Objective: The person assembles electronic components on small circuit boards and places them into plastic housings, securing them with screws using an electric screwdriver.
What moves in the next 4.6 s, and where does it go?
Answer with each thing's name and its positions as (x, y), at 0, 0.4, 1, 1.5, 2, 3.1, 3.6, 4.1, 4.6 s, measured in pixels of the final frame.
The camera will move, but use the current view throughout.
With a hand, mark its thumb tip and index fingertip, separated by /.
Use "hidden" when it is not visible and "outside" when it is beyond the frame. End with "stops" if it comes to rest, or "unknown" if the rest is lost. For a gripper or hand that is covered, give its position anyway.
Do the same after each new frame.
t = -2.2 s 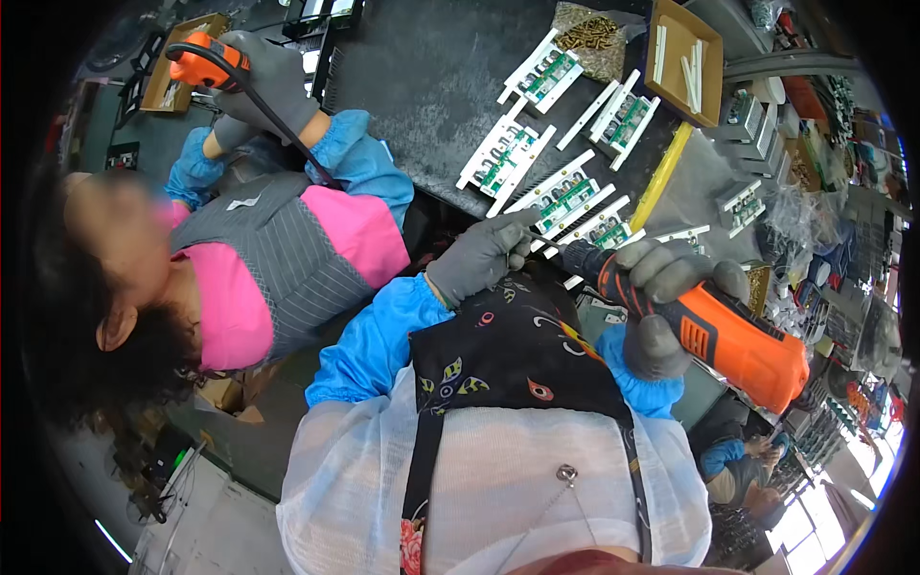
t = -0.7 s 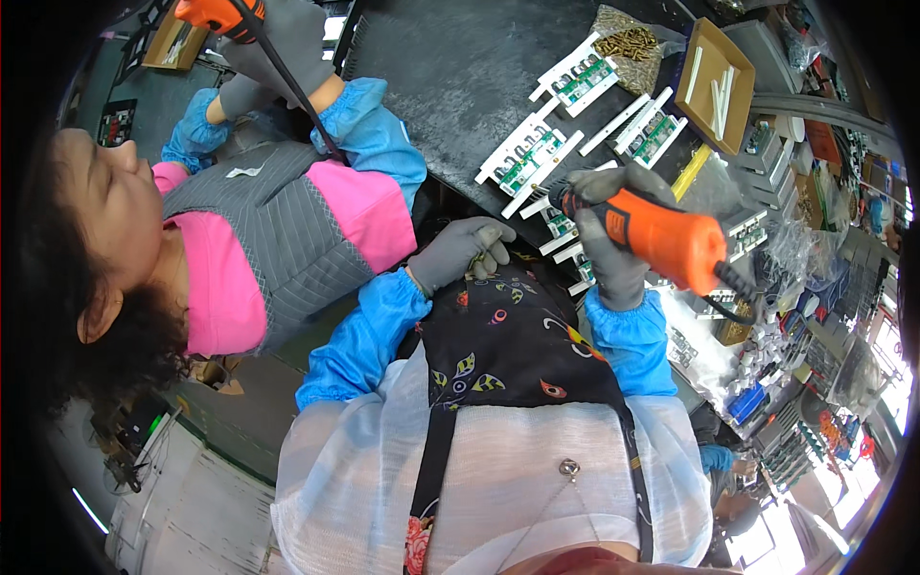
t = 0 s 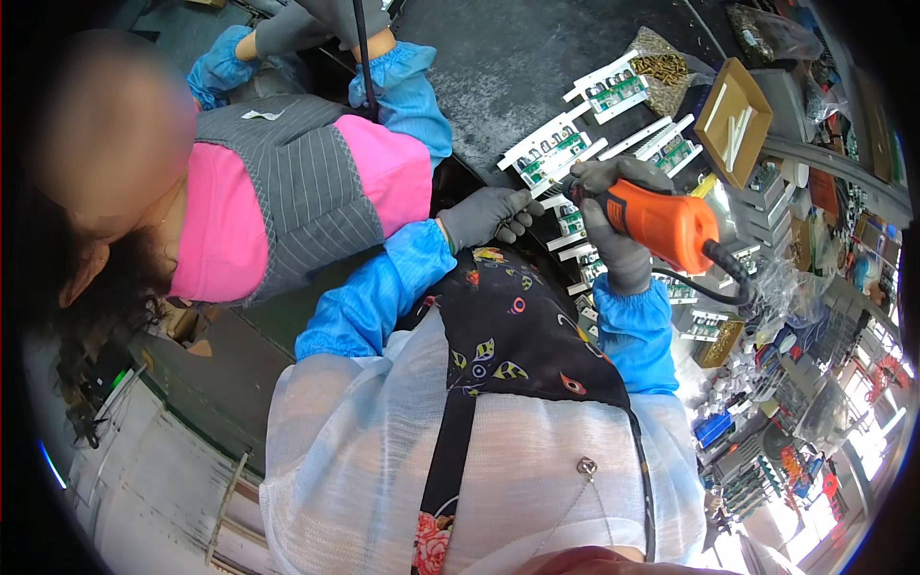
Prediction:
orange electric screwdriver: (654, 220) (695, 290) (699, 307) (699, 287) (715, 169) (663, 110) (654, 105) (693, 262) (706, 274)
handful of brass screws: (509, 221) (515, 223) (510, 223) (509, 218) hidden hidden hidden (492, 211) (497, 198)
left hand: (528, 195)/(539, 212) (531, 191)/(544, 206) (524, 189)/(540, 209) (519, 182)/(537, 214) (500, 170)/(498, 181) (495, 173)/(496, 182) (494, 169)/(498, 177) (499, 190)/(514, 184) (492, 171)/(515, 167)
right hand: (584, 202)/(625, 164) (650, 283)/(728, 234) (646, 299)/(732, 256) (635, 283)/(719, 232) (663, 143)/(718, 115) (595, 108)/(629, 64) (583, 111)/(612, 67) (628, 247)/(708, 190) (654, 260)/(737, 201)

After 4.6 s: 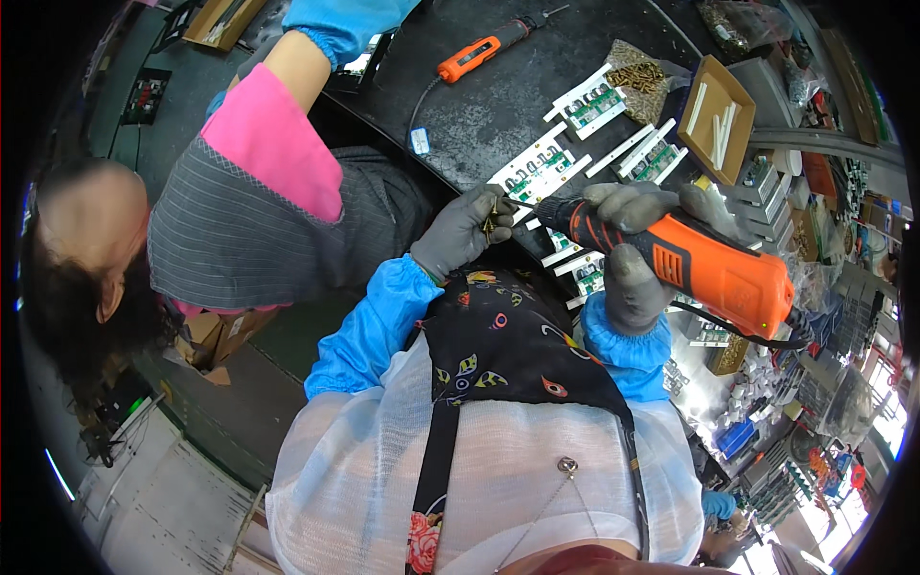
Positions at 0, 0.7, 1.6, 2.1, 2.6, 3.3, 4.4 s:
orange electric screwdriver: (676, 257) (663, 238) (588, 158) (574, 150) (681, 260) (729, 309) (730, 64)
handful of brass screws: (490, 220) (488, 224) (495, 228) (498, 231) (494, 221) (545, 215) hidden
left hand: (483, 194)/(506, 190) (481, 192)/(507, 199) (507, 223)/(520, 222) (500, 204)/(521, 211) (493, 186)/(516, 181) (559, 182)/(572, 201) (544, 127)/(543, 139)
right hand: (621, 251)/(697, 180) (604, 237)/(677, 165) (519, 167)/(539, 110) (513, 164)/(525, 117) (616, 248)/(702, 186) (681, 295)/(762, 267) (692, 53)/(720, 27)

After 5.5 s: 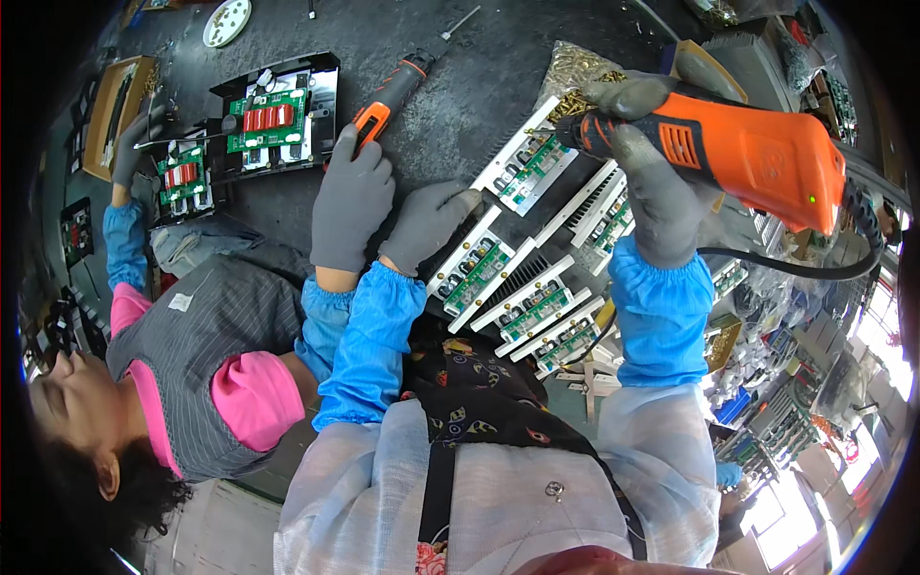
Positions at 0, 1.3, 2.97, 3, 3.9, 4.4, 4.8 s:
orange electric screwdriver: (704, 145) (721, 378) (686, 213) (680, 207) (630, 151) (714, 277) (740, 398)
handful of brass screws: hidden (462, 236) (438, 209) (439, 209) (465, 222) (463, 220) (502, 236)
left hand: (473, 197)/(476, 207) (456, 221)/(472, 193) (446, 202)/(458, 184) (444, 205)/(459, 185) (464, 186)/(481, 176) (462, 184)/(483, 173) (493, 188)/(531, 205)
right hand: (627, 136)/(683, 58) (660, 364)/(790, 292) (609, 198)/(691, 136) (604, 192)/(679, 126) (524, 170)/(559, 87) (630, 243)/(740, 170) (708, 382)/(808, 329)

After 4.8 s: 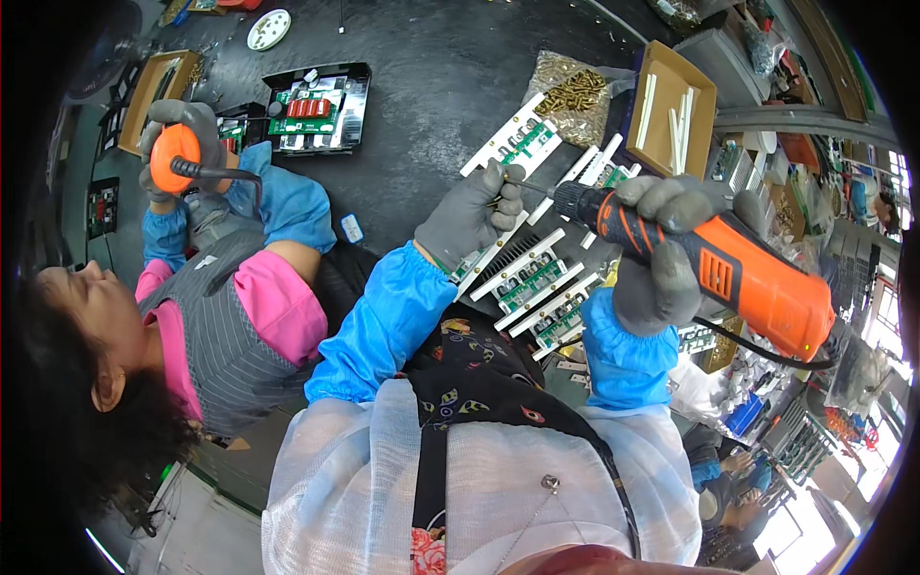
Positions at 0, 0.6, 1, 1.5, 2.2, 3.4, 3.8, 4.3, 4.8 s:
orange electric screwdriver: (710, 260) (731, 344) (746, 358) (742, 339) (747, 320) (724, 230) (738, 230) (744, 195) (728, 163)
white plastic strip: (569, 178) (569, 178) (569, 178) (578, 157) (572, 180) (445, 119) (483, 67) (582, 134) (581, 131)
handful of brass screws: (496, 203) (554, 235) hidden hidden hidden hidden hidden hidden hidden
left hand: (486, 160)/(521, 178) (576, 210)/(573, 229) (538, 212)/(533, 208) (533, 183)/(531, 186) (529, 207)/(512, 207) (454, 147)/(455, 164) (495, 97)/(484, 111) (559, 171)/(542, 170) (556, 167)/(540, 167)
right hand: (666, 236)/(757, 190) (702, 369)/(776, 317) (724, 361)/(784, 329) (722, 338)/(778, 300) (725, 295)/(764, 263) (702, 207)/(748, 187) (719, 206)/(759, 195) (712, 166)/(762, 155) (678, 135)/(723, 115)

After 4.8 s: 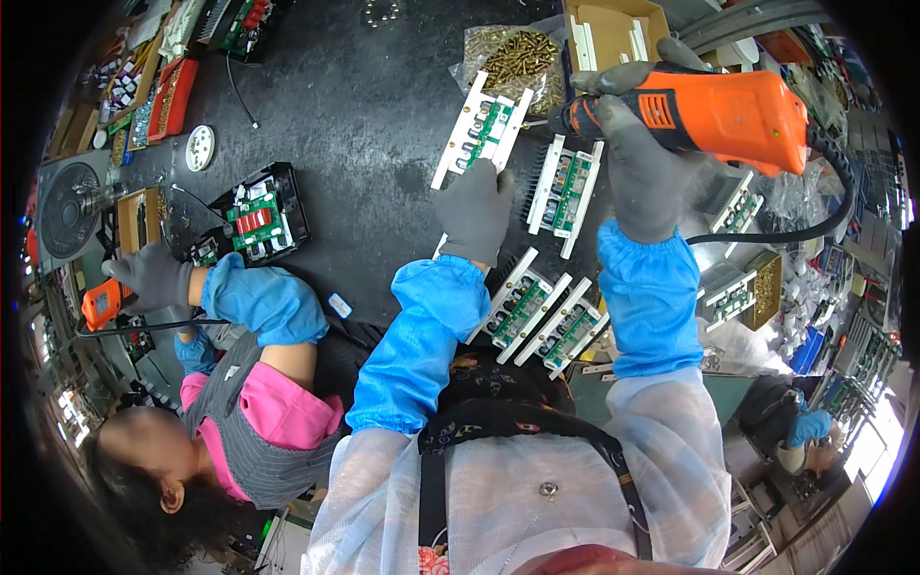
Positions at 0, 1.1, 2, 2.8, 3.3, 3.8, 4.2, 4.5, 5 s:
orange electric screwdriver: (687, 115) (590, 46) (732, 268) (705, 269) (660, 151) (620, 136) (580, 126) (584, 106) (785, 417)
handful of brass screws: hidden hidden (485, 210) (484, 220) (485, 234) hidden hidden hidden hidden
left hand: (509, 175)/(492, 182) (506, 176)/(490, 184) (472, 188)/(493, 176) (464, 189)/(495, 187) (481, 203)/(512, 206) (496, 233)/(519, 223) (445, 214)/(464, 192) (425, 232)/(445, 209) (425, 270)/(439, 244)
right hand: (605, 105)/(657, 49) (514, 89)/(530, 34) (677, 256)/(765, 145) (641, 243)/(753, 148) (577, 147)/(643, 76) (541, 148)/(578, 74) (502, 156)/(513, 89) (509, 139)/(528, 73) (757, 357)/(837, 359)

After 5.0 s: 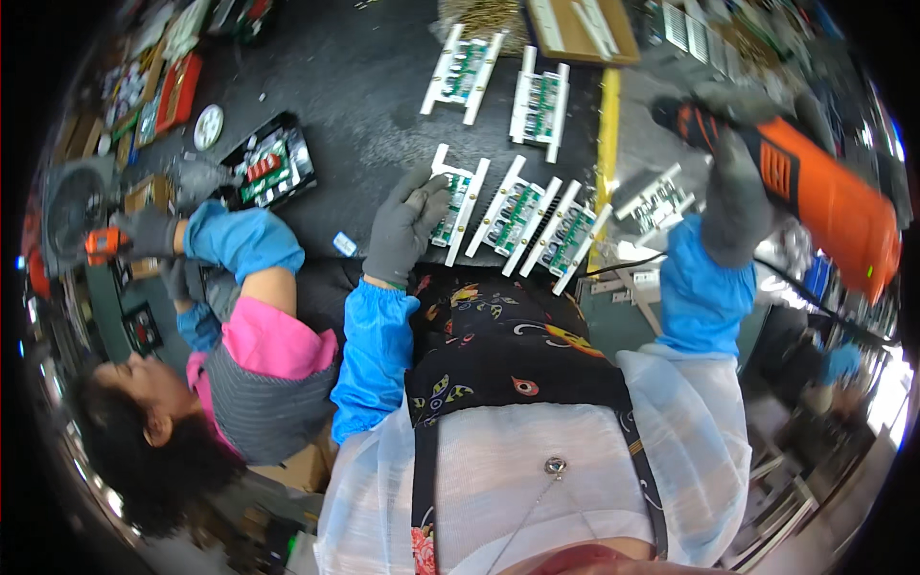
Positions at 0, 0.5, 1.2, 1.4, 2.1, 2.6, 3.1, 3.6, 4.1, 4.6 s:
orange electric screwdriver: (783, 175) (668, 344) (745, 301) (731, 278) (740, 271) (757, 277) (753, 278) (751, 269) (752, 249) (748, 250)
left hand: (419, 190)/(431, 170) (473, 180)/(484, 165) (545, 206)/(550, 201) (534, 211)/(547, 205) (536, 211)/(542, 218) (538, 187)/(555, 199) (551, 193)/(561, 195) (549, 199)/(556, 208) (546, 194)/(555, 198) (541, 207)/(549, 193)
right hand: (722, 124)/(791, 97) (652, 362)/(674, 341) (706, 290)/(772, 255) (696, 279)/(749, 221) (711, 272)/(760, 214) (705, 283)/(787, 234) (726, 294)/(786, 240) (720, 301)/(782, 225) (730, 282)/(787, 211) (736, 284)/(790, 210)

